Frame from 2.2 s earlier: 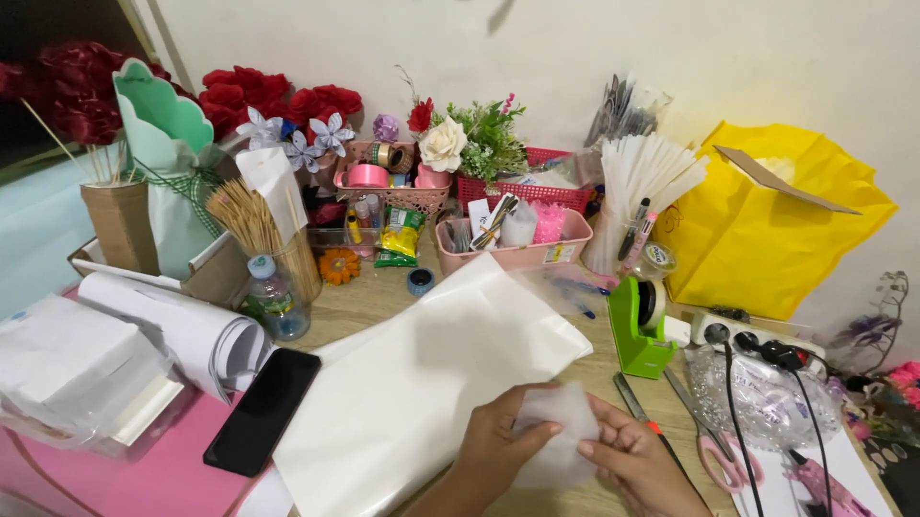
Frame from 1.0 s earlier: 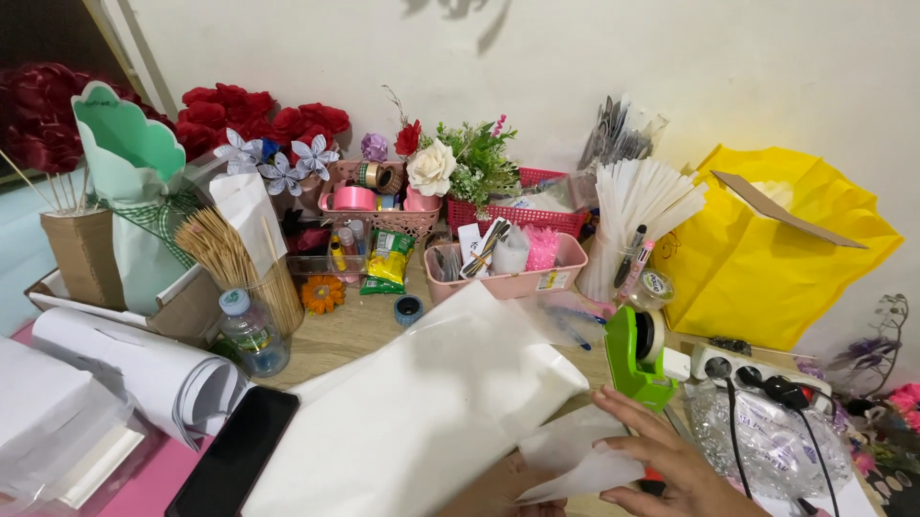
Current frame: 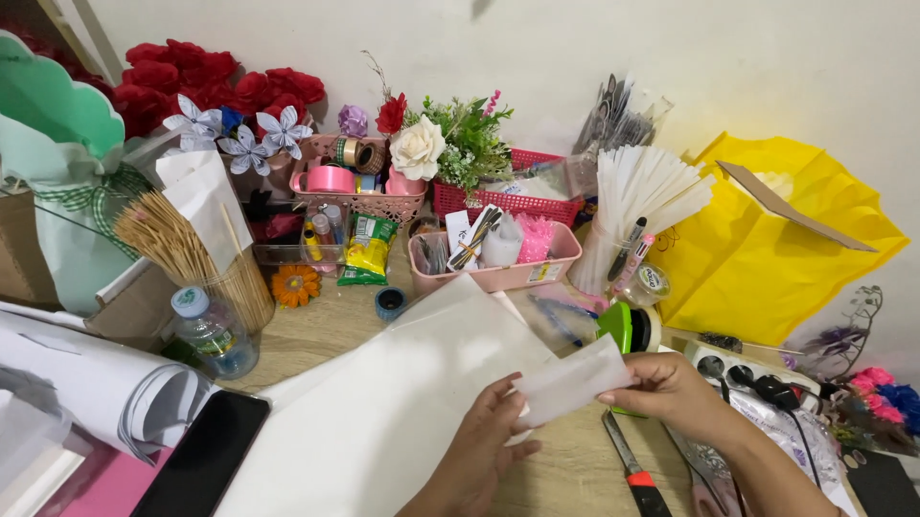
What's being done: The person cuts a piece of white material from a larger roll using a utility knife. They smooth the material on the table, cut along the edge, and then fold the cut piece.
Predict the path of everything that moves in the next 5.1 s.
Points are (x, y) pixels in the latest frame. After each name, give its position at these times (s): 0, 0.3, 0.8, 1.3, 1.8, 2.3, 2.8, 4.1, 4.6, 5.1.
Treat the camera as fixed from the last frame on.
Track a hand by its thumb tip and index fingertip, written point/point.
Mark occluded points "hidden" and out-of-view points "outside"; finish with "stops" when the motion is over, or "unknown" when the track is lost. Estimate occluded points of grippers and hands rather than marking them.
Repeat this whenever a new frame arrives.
small folded translucent white sheet: (572, 382) (595, 321) (595, 352) (570, 271) (505, 251) (355, 361) (339, 304) (341, 310) (333, 310) (333, 310)
left hand: (518, 396)/(523, 376) (516, 300)/(514, 280) (511, 236)/(510, 224) (510, 238)/(514, 227) (500, 254)/(474, 222) (349, 327)/(362, 344) (315, 293)/(322, 284) (350, 318)/(335, 274) (435, 481)/(416, 416) (451, 506)/(460, 456)
right hand: (603, 401)/(593, 393) (625, 343)/(624, 332) (618, 373)/(613, 368) (588, 284)/(592, 271) (522, 261)/(523, 257) (397, 404)/(381, 400) (415, 443)/(400, 418) (467, 512)/(447, 484) (597, 358)/(581, 329) (561, 324)/(562, 320)

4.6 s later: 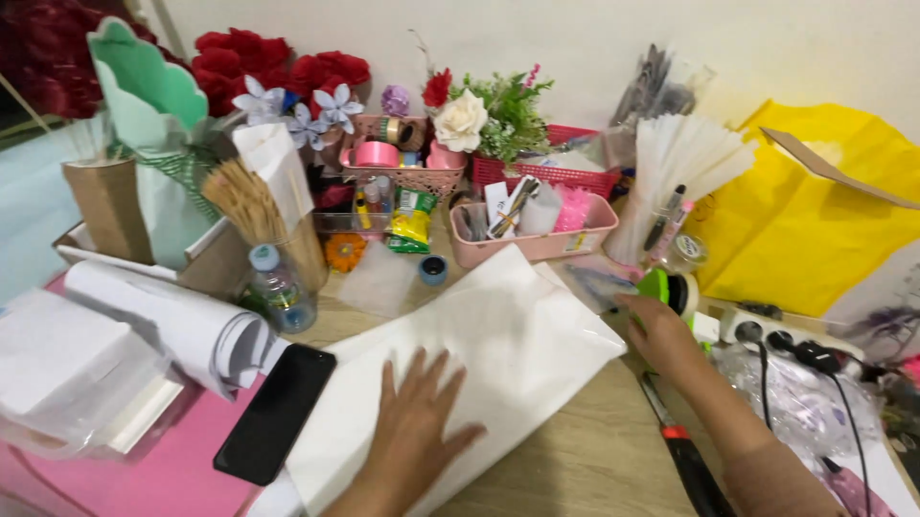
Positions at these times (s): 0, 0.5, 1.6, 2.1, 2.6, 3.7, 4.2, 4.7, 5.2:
translucent white sheet piece: (595, 287) (592, 275) (614, 397) (572, 449) (564, 449) (600, 491) (607, 484) stops
left hand: (481, 428)/(462, 370) (492, 457)/(501, 414) (566, 469)/(536, 408) outside/(557, 500) unknown
right hand: (633, 325)/(617, 297) (596, 295)/(597, 292) (665, 445)/(642, 409) (638, 442)/(602, 430) (628, 496)/(600, 477) (610, 471)/(613, 451) outside/(605, 485) outside/(603, 487) outside/(594, 483)

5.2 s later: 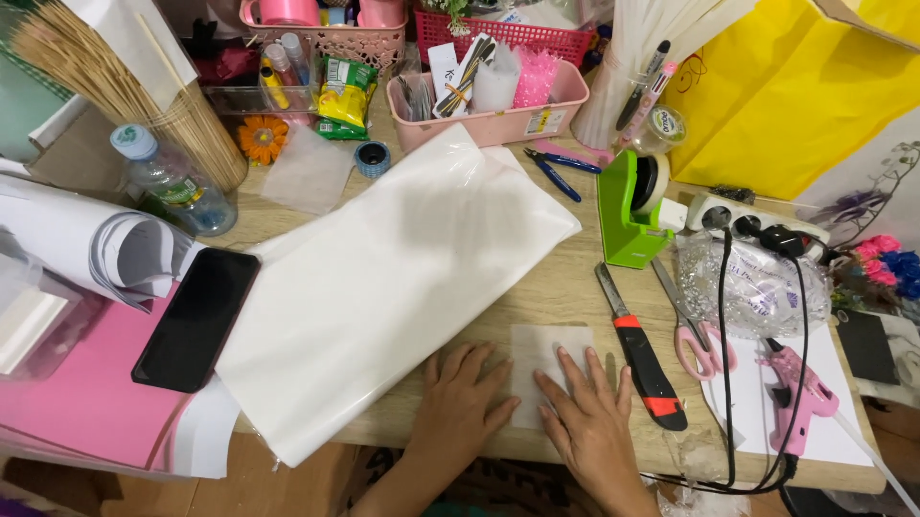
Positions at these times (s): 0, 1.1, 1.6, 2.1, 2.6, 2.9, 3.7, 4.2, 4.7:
left hand: (517, 399)/(508, 365) (516, 403)/(506, 365) (521, 433)/(506, 365) (515, 407)/(507, 366) (512, 409)/(508, 366) (511, 403)/(506, 364) (524, 400)/(520, 362) (524, 401)/(507, 358) (521, 393)/(529, 366)

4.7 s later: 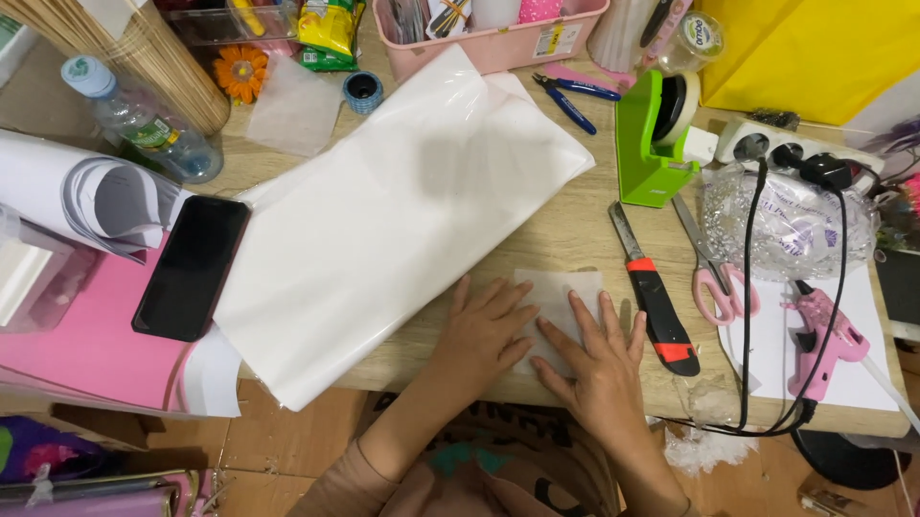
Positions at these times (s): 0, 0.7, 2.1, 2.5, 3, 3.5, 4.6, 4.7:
black and red utility knife: (651, 287) (651, 287) (640, 277) (683, 408) (658, 455) (611, 432) (625, 414) (633, 423)
left hand: (526, 337)/(534, 310) (583, 350)/(557, 287) (568, 340)/(556, 288) (568, 341)/(557, 289) (571, 341)/(560, 289) (585, 355)/(569, 294) (588, 363)/(571, 295) (588, 363)/(571, 296)
right hand: (535, 362)/(540, 322) (541, 369)/(541, 324) (648, 318)/(663, 286) (705, 464)/(704, 409) (676, 507)/(678, 458) (603, 484)/(623, 438) (624, 467)/(635, 419) (632, 473)/(641, 425)

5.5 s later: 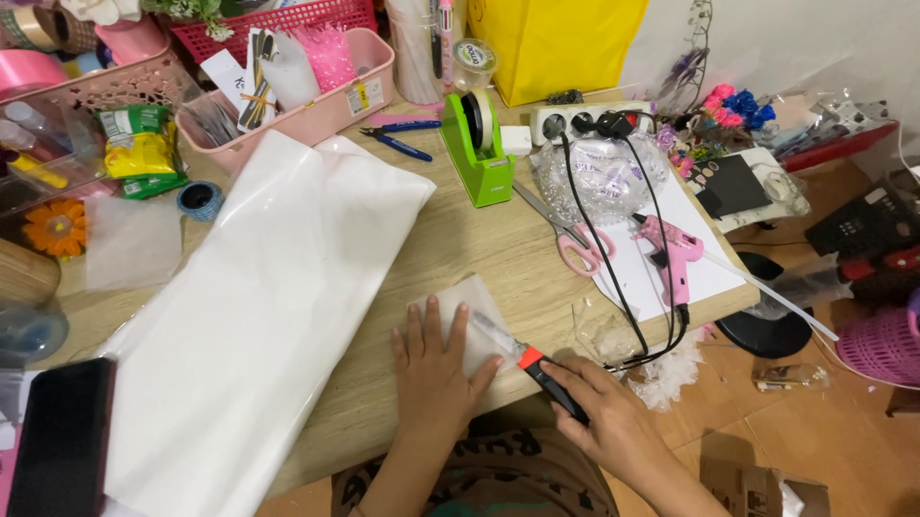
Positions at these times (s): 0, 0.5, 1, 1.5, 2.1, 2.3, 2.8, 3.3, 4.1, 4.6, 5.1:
black and red utility knife: (536, 365) (560, 364) (527, 339) (548, 339) (515, 325) (512, 320) (538, 314) (503, 303) (507, 265) (486, 282) (486, 282)
left hand: (499, 359)/(463, 306) (499, 358)/(463, 306) (499, 358)/(464, 305) (500, 358)/(463, 306) (502, 358)/(463, 305) (501, 359)/(463, 305) (501, 358)/(461, 305) (500, 357)/(461, 305) (500, 358)/(460, 305) (499, 362)/(451, 303) (465, 382)/(396, 317)
right hand: (558, 405)/(545, 362) (590, 406)/(571, 363) (551, 376)/(534, 340) (573, 376)/(557, 339) (544, 361)/(529, 326) (542, 355)/(527, 320) (569, 351)/(555, 314) (533, 334)/(518, 303) (526, 298)/(529, 262) (473, 310)/(460, 267) (485, 311)/(475, 267)

